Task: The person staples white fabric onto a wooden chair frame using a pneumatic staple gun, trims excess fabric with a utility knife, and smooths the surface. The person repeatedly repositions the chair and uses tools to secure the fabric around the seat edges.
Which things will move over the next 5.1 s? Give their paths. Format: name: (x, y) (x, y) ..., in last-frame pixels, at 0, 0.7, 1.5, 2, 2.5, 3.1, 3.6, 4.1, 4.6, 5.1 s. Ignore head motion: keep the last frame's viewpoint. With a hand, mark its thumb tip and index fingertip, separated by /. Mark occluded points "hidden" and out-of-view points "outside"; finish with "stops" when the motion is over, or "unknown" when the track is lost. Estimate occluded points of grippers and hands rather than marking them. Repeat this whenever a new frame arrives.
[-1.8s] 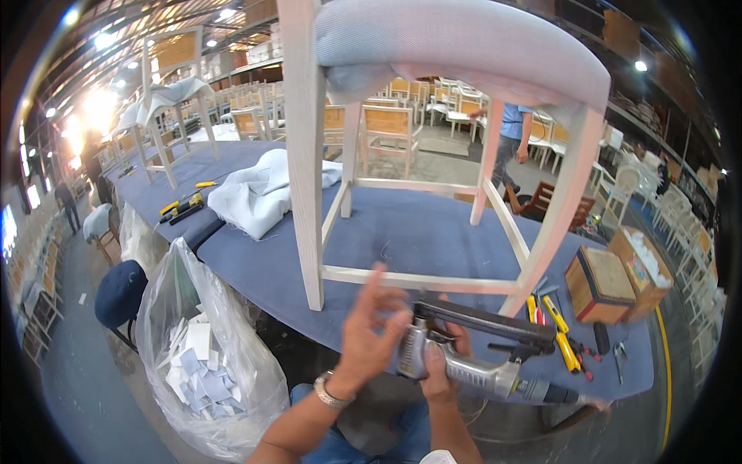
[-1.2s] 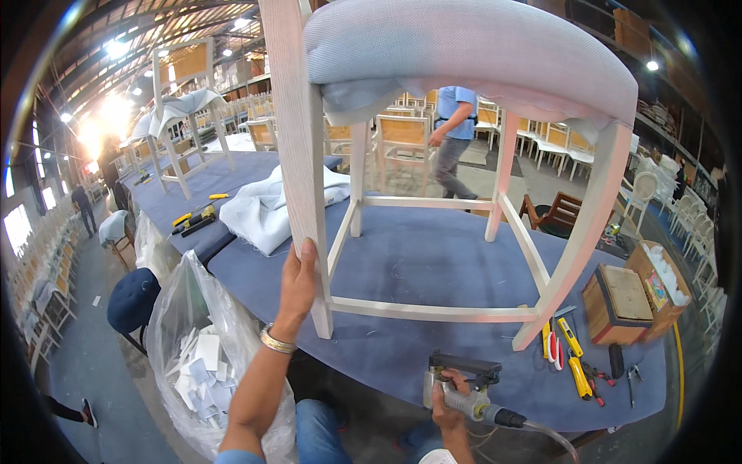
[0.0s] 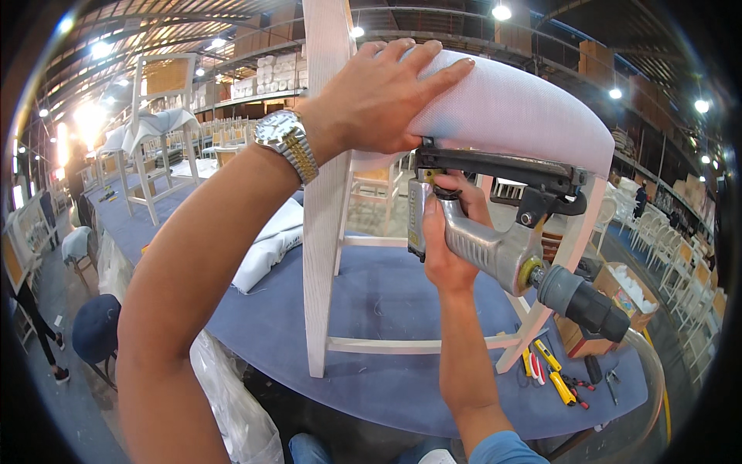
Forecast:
white wooden chair with fabric seat and cane back: (464, 122) (472, 126) (457, 109) (456, 110) (467, 111) (477, 109) (452, 125) (390, 114) (417, 113) (377, 81)
silver pneumatic staple gun: (493, 220) (487, 201) (488, 230) (472, 221) (471, 209) (538, 379) (535, 415) (536, 402) (526, 394) (526, 394)
left hand: (411, 125)/(470, 63) (428, 106)/(477, 64) (419, 137)/(415, 57) (399, 139)/(416, 57) (405, 139)/(422, 57) (419, 139)/(418, 58) (410, 117)/(355, 42) (326, 118)/(275, 69) (329, 145)/(266, 105) (261, 141)/(269, 113)
right hand: (429, 205)/(440, 180) (437, 192)/(448, 172) (443, 214)/(451, 195) (412, 207)/(424, 186) (422, 197)/(432, 178) (521, 358)/(535, 342) (535, 405)/(527, 401) (524, 401)/(505, 399) (498, 380)/(482, 390) (537, 408)/(541, 403)

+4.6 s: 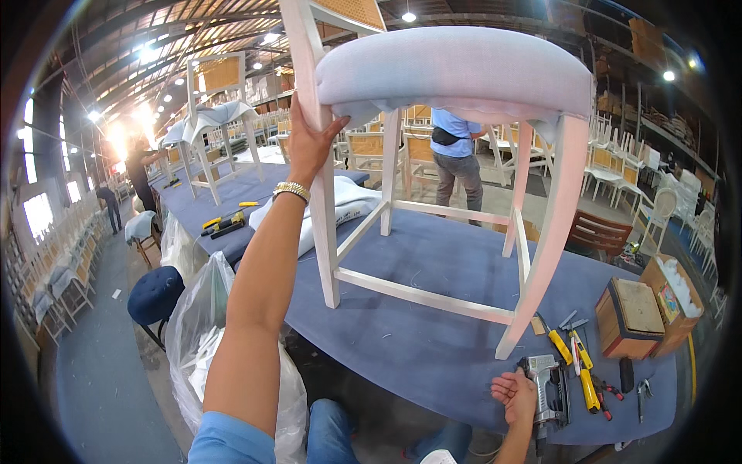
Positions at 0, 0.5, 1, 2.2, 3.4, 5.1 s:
white wooden chair with fabric seat and cane back: (441, 87) (409, 63) (399, 70) (392, 79) (465, 142) (475, 113)
yellow-handled screwdriver: (558, 342) (558, 342) (558, 342) (554, 249) (573, 256) (436, 156)
left hand: (351, 120)/(295, 92) (302, 123)/(306, 98) (309, 120)/(296, 99) (325, 116)/(307, 109) (375, 149)/(347, 135) (386, 110)/(357, 94)
right hand: (522, 367)/(505, 377) (555, 406)/(560, 402) (542, 346)/(547, 336) (527, 258)/(555, 257) (565, 259)/(576, 259) (447, 195)/(457, 172)

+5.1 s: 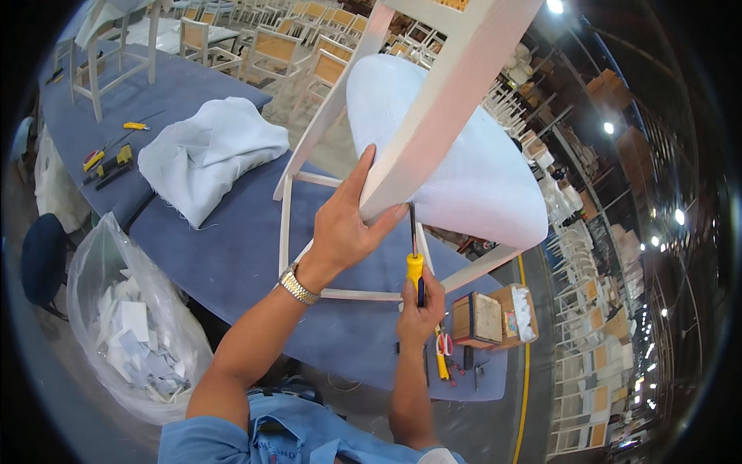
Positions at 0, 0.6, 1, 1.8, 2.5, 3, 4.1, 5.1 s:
white wooden chair with fabric seat and cane back: (446, 174) (442, 168) (441, 165) (425, 166) (425, 166) (434, 166) (366, 147) (368, 152)
yellow-handled screwdriver: (415, 261) (404, 242) (408, 243) (335, 347) (432, 348) (432, 357) stops
left hand: (399, 212)/(367, 149) (400, 204)/(367, 140) (405, 210)/(362, 144) (267, 332)/(272, 333) (201, 286)/(181, 277) (317, 206)/(281, 178) (424, 310)/(387, 268) (170, 54)/(212, 44)
right hand: (406, 284)/(422, 270) (393, 256)/(406, 246) (403, 255)/(400, 254) (345, 351)/(350, 346) (423, 353)/(427, 356) (463, 291)/(457, 286) (496, 181)/(480, 168) (503, 273)/(491, 253)

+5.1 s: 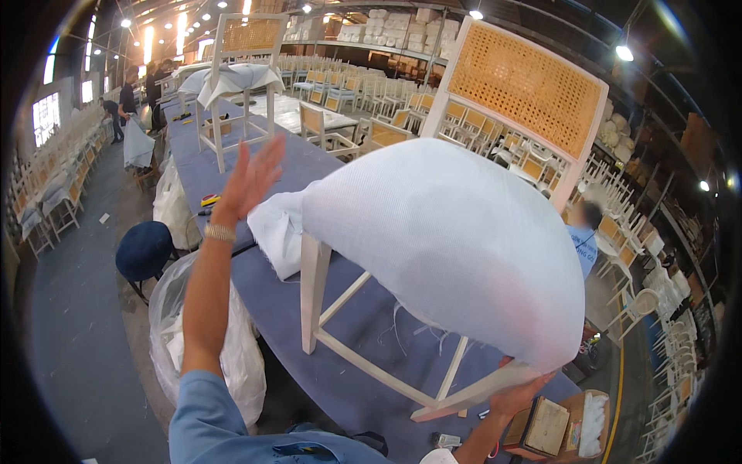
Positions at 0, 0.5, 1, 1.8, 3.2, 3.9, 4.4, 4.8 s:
white wooden chair with fabric seat and cane back: (446, 244) (455, 255) (473, 254) (474, 249) (493, 151) (487, 147) (493, 147) (494, 147)
yellow-handled screwdriver: (465, 460) (465, 460) (465, 460) (465, 460) (576, 256) (572, 234) (576, 238) (566, 239)
left hand: (243, 144)/(282, 138) (390, 161)/(411, 152) (436, 202)/(456, 175) (511, 328)/(573, 312) (585, 168)/(559, 155) (586, 165)/(565, 154) (586, 161)/(564, 153) (589, 159)/(572, 147)
right hand: (550, 373)/(546, 352) (544, 379)/(529, 357) (567, 359)/(543, 348) (505, 381)/(502, 369) (580, 284)/(590, 260) (581, 255)/(587, 237) (588, 257)/(591, 244) (582, 253)/(582, 242)

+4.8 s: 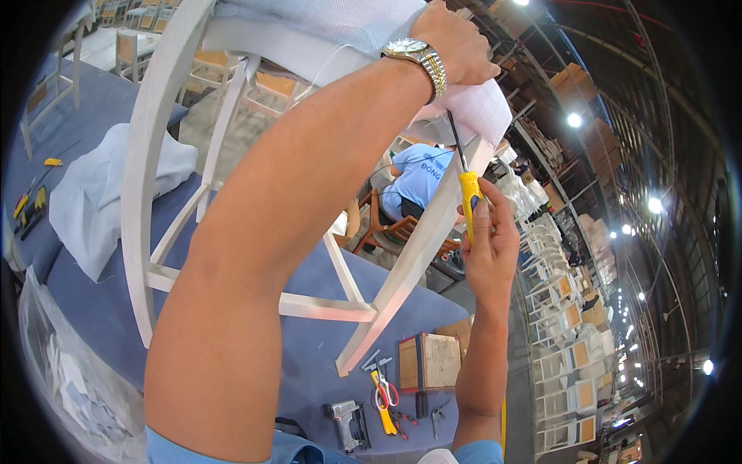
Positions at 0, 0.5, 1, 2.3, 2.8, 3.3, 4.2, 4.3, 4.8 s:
white wooden chair with fabric seat and cane back: (330, 41) (320, 73) (320, 75) (309, 55) (308, 109) (355, 171) (444, 300) (447, 304) (423, 326)
yellow-handled screwdriver: (468, 186) (481, 173) (495, 175) (517, 184) (478, 322) outside (378, 406) stops
left hand: (496, 64)/(467, 44) (491, 61)/(474, 61) (499, 78)/(472, 62) (447, 127)/(499, 80) (448, 174)/(516, 123) unknown
right hand: (484, 200)/(479, 179) (500, 195)/(501, 168) (510, 200)/(508, 172) (531, 208)/(526, 178) (493, 328)/(479, 309) outside (334, 429)/(323, 427) (331, 431)/(318, 429) (360, 421)/(350, 419)

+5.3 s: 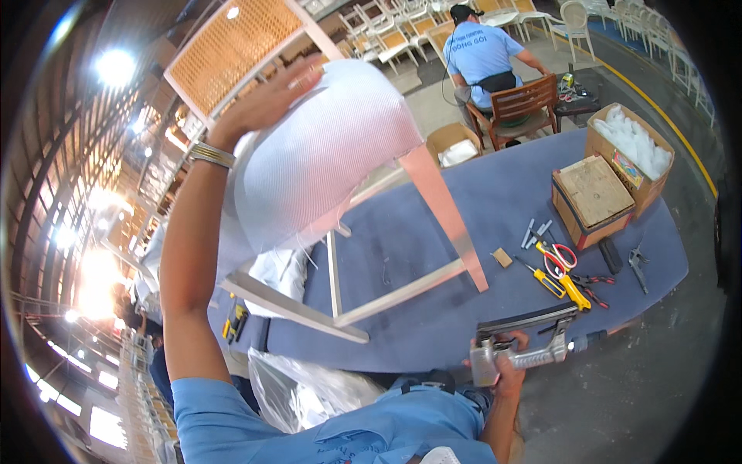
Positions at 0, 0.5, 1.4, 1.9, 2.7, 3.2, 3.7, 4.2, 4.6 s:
white wooden chair with fabric seat and cane back: (313, 168) (327, 160) (331, 158) (320, 159) (300, 161) (320, 161) (321, 159) (318, 159) (310, 165)
silver pneumatic staple gun: (522, 345) (436, 286) (361, 256) (346, 263) (383, 285) (365, 275) (347, 268) (341, 265) (330, 272)
left hand: (315, 79)/(315, 56) (362, 158)/(335, 73) (336, 176)/(349, 101) (331, 165)/(372, 128) (309, 102)/(319, 73) (333, 186)/(314, 102) (320, 191)/(333, 128) (318, 187)/(340, 133) (316, 183)/(355, 152)
right hand: (500, 356)/(514, 328) (409, 266)/(423, 250) (370, 232)/(370, 217) (358, 243)/(358, 229) (375, 260)/(378, 253) (362, 246)/(368, 237) (354, 244)/(352, 231) (348, 244)/(348, 232) (338, 252)/(338, 240)

